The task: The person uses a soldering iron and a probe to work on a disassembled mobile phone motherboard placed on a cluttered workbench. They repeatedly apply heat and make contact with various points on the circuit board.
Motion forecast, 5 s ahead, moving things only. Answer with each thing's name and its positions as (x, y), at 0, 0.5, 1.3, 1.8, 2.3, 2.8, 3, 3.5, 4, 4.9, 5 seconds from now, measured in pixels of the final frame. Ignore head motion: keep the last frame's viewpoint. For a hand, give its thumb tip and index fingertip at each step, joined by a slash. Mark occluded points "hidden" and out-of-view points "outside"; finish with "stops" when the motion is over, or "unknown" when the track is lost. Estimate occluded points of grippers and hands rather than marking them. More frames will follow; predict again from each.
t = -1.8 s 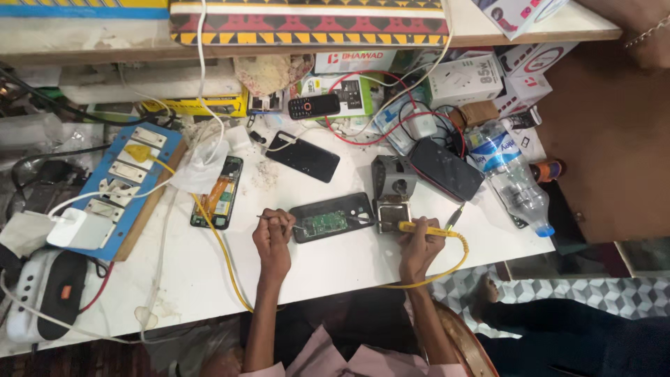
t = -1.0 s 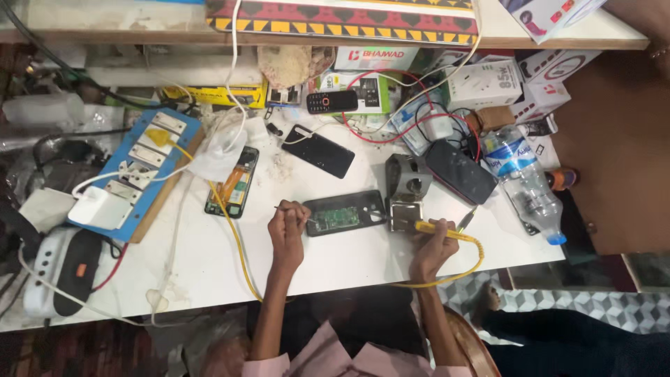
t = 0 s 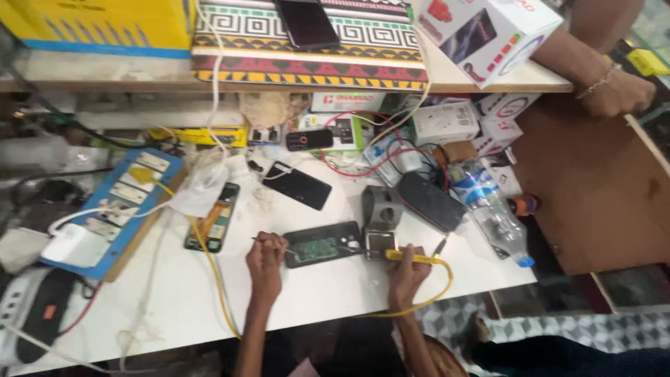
thin metal tweezers: (275, 246) (280, 233) (272, 240) stops

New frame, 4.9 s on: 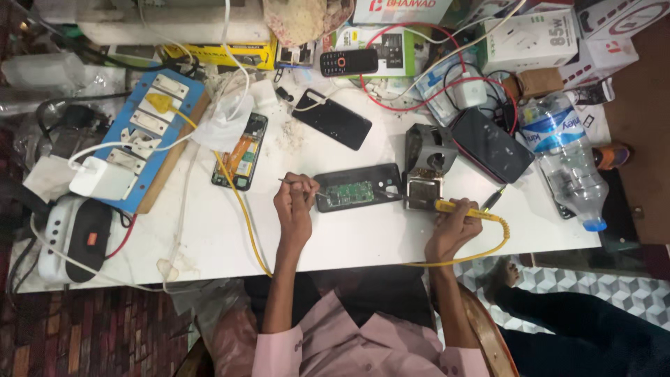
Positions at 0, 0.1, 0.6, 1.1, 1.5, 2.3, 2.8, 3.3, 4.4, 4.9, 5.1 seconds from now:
yellow soldering iron: (446, 206) (446, 207) (446, 207) (448, 211) (445, 208) (449, 206) (445, 210) (445, 210) (472, 222) (487, 233) (477, 223)
right hand: (467, 199)/(449, 208) (468, 200)/(449, 209) (467, 199)/(448, 207) (467, 205)/(449, 211) (464, 199)/(447, 210) (469, 203)/(451, 209) (467, 201)/(449, 209) (468, 204)/(449, 210) (496, 222)/(481, 222) (517, 241)/(502, 239) (494, 229)/(486, 230)

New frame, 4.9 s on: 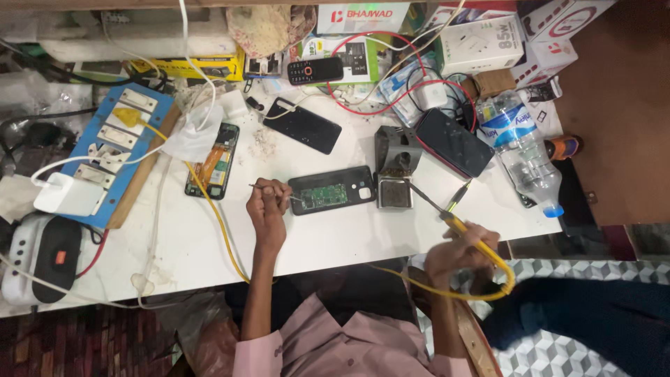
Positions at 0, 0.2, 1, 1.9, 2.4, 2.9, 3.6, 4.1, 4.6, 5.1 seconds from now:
yellow soldering iron: (454, 222) (446, 214) (449, 207) (463, 220) (416, 210) (413, 208) stops
right hand: (481, 227)/(469, 227) (461, 218)/(455, 221) (442, 197)/(445, 203) (483, 218)/(469, 228) (427, 201)/(416, 206) (426, 199)/(414, 205) (421, 200)/(411, 208) (426, 200)/(415, 205) (424, 199)/(415, 204) (422, 199)/(410, 208)

